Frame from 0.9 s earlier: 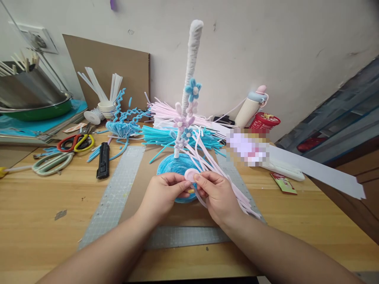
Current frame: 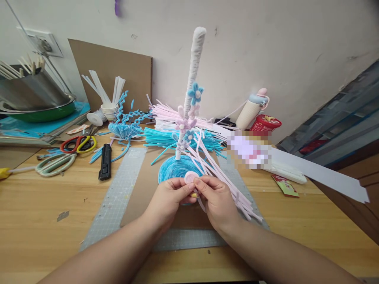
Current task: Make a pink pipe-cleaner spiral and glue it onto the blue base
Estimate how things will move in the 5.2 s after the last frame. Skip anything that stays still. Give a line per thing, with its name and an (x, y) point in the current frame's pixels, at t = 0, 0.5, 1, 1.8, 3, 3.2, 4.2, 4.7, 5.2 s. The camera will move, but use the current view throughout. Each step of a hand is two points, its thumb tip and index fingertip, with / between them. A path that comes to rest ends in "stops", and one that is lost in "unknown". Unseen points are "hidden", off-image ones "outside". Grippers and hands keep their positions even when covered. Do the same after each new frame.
tight pink pipe-cleaner spiral: (191, 178) (195, 176) (194, 176) (188, 184) (192, 178) (195, 176) (191, 180) (188, 187) (190, 185)
loosely curled pink pipe cleaner: (201, 203) (199, 206) (201, 201) (192, 209) (202, 205) (202, 205) (199, 202) (199, 206) (201, 211)
left hand: (198, 184)/(196, 187) (194, 178)/(190, 182) (196, 182)/(193, 186) (190, 178)/(189, 179) (199, 187)/(196, 189) (199, 184)/(194, 188) (193, 179)/(188, 183) (188, 180)/(190, 182) (193, 184)/(187, 187)

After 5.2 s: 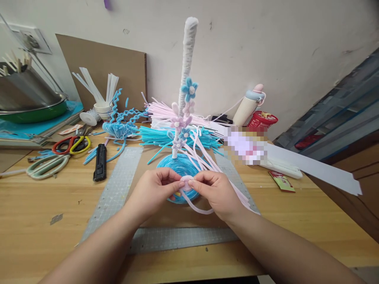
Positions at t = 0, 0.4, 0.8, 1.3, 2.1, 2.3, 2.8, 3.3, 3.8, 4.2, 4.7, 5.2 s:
tight pink pipe-cleaner spiral: (187, 184) (187, 183) (189, 178) (187, 178) (186, 178) (186, 178) (188, 177) (170, 165) (179, 171) (180, 172) (187, 179) (187, 187)
loosely curled pink pipe cleaner: (197, 210) (199, 209) (201, 203) hidden hidden hidden (200, 198) (200, 167) (215, 166) (220, 165) (176, 152) (162, 178)
left hand: (189, 183)/(183, 186) (191, 185)/(185, 188) (193, 184)/(187, 184) (193, 182)/(184, 183) (194, 184)/(192, 185) (195, 183)/(194, 185) (194, 182)/(193, 188) (178, 168)/(176, 175) (185, 174)/(182, 184) (188, 175)/(184, 185) (193, 183)/(193, 192) (191, 191)/(185, 200)
right hand: (188, 182)/(193, 188) (188, 181)/(192, 188) (191, 177)/(192, 184) (189, 177)/(189, 184) (188, 178)/(190, 189) (189, 178)/(189, 189) (191, 178)/(192, 189) (195, 191)/(192, 190) (190, 179)/(190, 180) (193, 177)/(194, 180) (194, 177)/(197, 185) (189, 185)/(187, 190)

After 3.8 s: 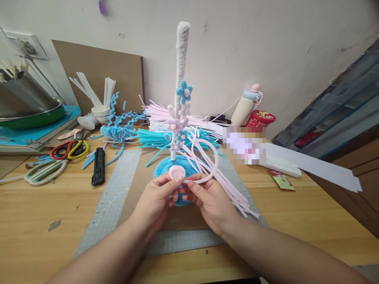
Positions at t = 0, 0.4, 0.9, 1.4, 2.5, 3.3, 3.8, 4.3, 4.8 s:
tight pink pipe-cleaner spiral: (176, 174) (178, 174) (185, 181) (185, 190) (185, 201) (182, 195) (182, 195) (180, 194) (181, 192)
loosely curled pink pipe cleaner: (213, 168) (218, 167) (173, 155) (160, 181) (162, 180) (161, 175) stops
left hand: (183, 177)/(180, 186) (186, 177)/(182, 188) (191, 186)/(191, 194) (189, 193)/(184, 202) (189, 205)/(184, 215) (187, 198)/(175, 208) (189, 199)/(178, 208) (188, 198)/(178, 204) (188, 197)/(178, 203)
right hand: (188, 182)/(188, 182) (191, 180)/(192, 183) (192, 179)/(195, 187) (187, 187)/(185, 192) (184, 200)/(185, 206) (181, 192)/(181, 197) (183, 190)/(187, 199) (183, 192)/(185, 194) (181, 189)/(184, 194)

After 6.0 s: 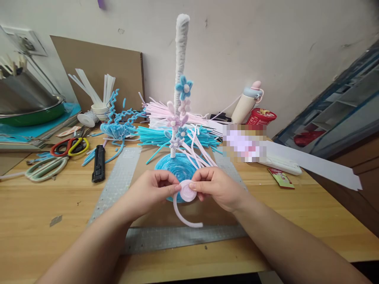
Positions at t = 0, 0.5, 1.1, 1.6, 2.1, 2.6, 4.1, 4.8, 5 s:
tight pink pipe-cleaner spiral: (188, 191) (188, 177) (188, 178) (185, 182) (183, 185) (183, 194) (186, 180) (187, 176) (187, 176)
loosely curled pink pipe cleaner: (180, 218) (195, 199) (190, 197) (181, 200) (179, 204) (167, 214) (168, 174) (169, 170) (169, 170)
left hand: (184, 187)/(180, 192) (189, 187)/(181, 189) (190, 184)/(180, 187) (185, 178)/(180, 185) (186, 177)/(181, 183) (186, 188)/(178, 190) (192, 183)/(189, 179) (185, 176)/(183, 182) (185, 175)/(184, 182)
right hand: (188, 186)/(194, 190) (191, 173)/(195, 181) (191, 173)/(193, 180) (188, 178)/(193, 185) (186, 182)/(189, 188) (183, 189)/(188, 194) (189, 176)/(192, 183) (191, 173)/(195, 179) (191, 173)/(194, 179)

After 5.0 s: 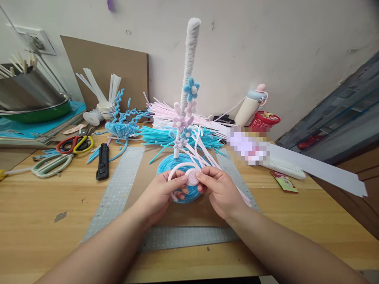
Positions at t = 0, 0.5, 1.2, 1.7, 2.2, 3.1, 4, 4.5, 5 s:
tight pink pipe-cleaner spiral: (192, 177) (191, 181) (188, 179) (192, 193) (188, 180) (190, 180) (190, 180) (190, 178) (188, 190)
loosely curled pink pipe cleaner: (174, 170) (172, 170) (170, 175) (185, 172) (180, 179) (175, 163) stops
left hand: (190, 176)/(188, 182) (189, 180)/(186, 180) (190, 180)/(185, 183) (195, 191)/(194, 193) (192, 183)/(190, 187) (178, 169)/(170, 155) (190, 179)/(185, 187) (193, 179)/(190, 186) (185, 191)/(184, 198)
right hand: (196, 174)/(199, 180) (196, 176)/(198, 180) (189, 178)/(192, 184) (194, 174)/(194, 173) (189, 180)/(190, 184) (193, 176)/(195, 179) (192, 177)/(194, 181) (193, 174)/(194, 179) (188, 192)/(188, 195)

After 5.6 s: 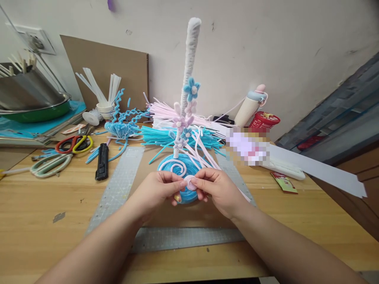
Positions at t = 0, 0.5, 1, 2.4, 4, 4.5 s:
tight pink pipe-cleaner spiral: (189, 183) (188, 185) (187, 189) (187, 186) (204, 216) (183, 181)
left hand: (191, 183)/(187, 189) (188, 183)/(182, 191) (190, 179)/(184, 186) (192, 182)/(185, 187) (211, 219)/(210, 216) (188, 180)/(189, 185)
right hand: (191, 180)/(193, 186) (186, 183)/(188, 186) (185, 188)/(189, 194) (188, 183)/(192, 189) unknown

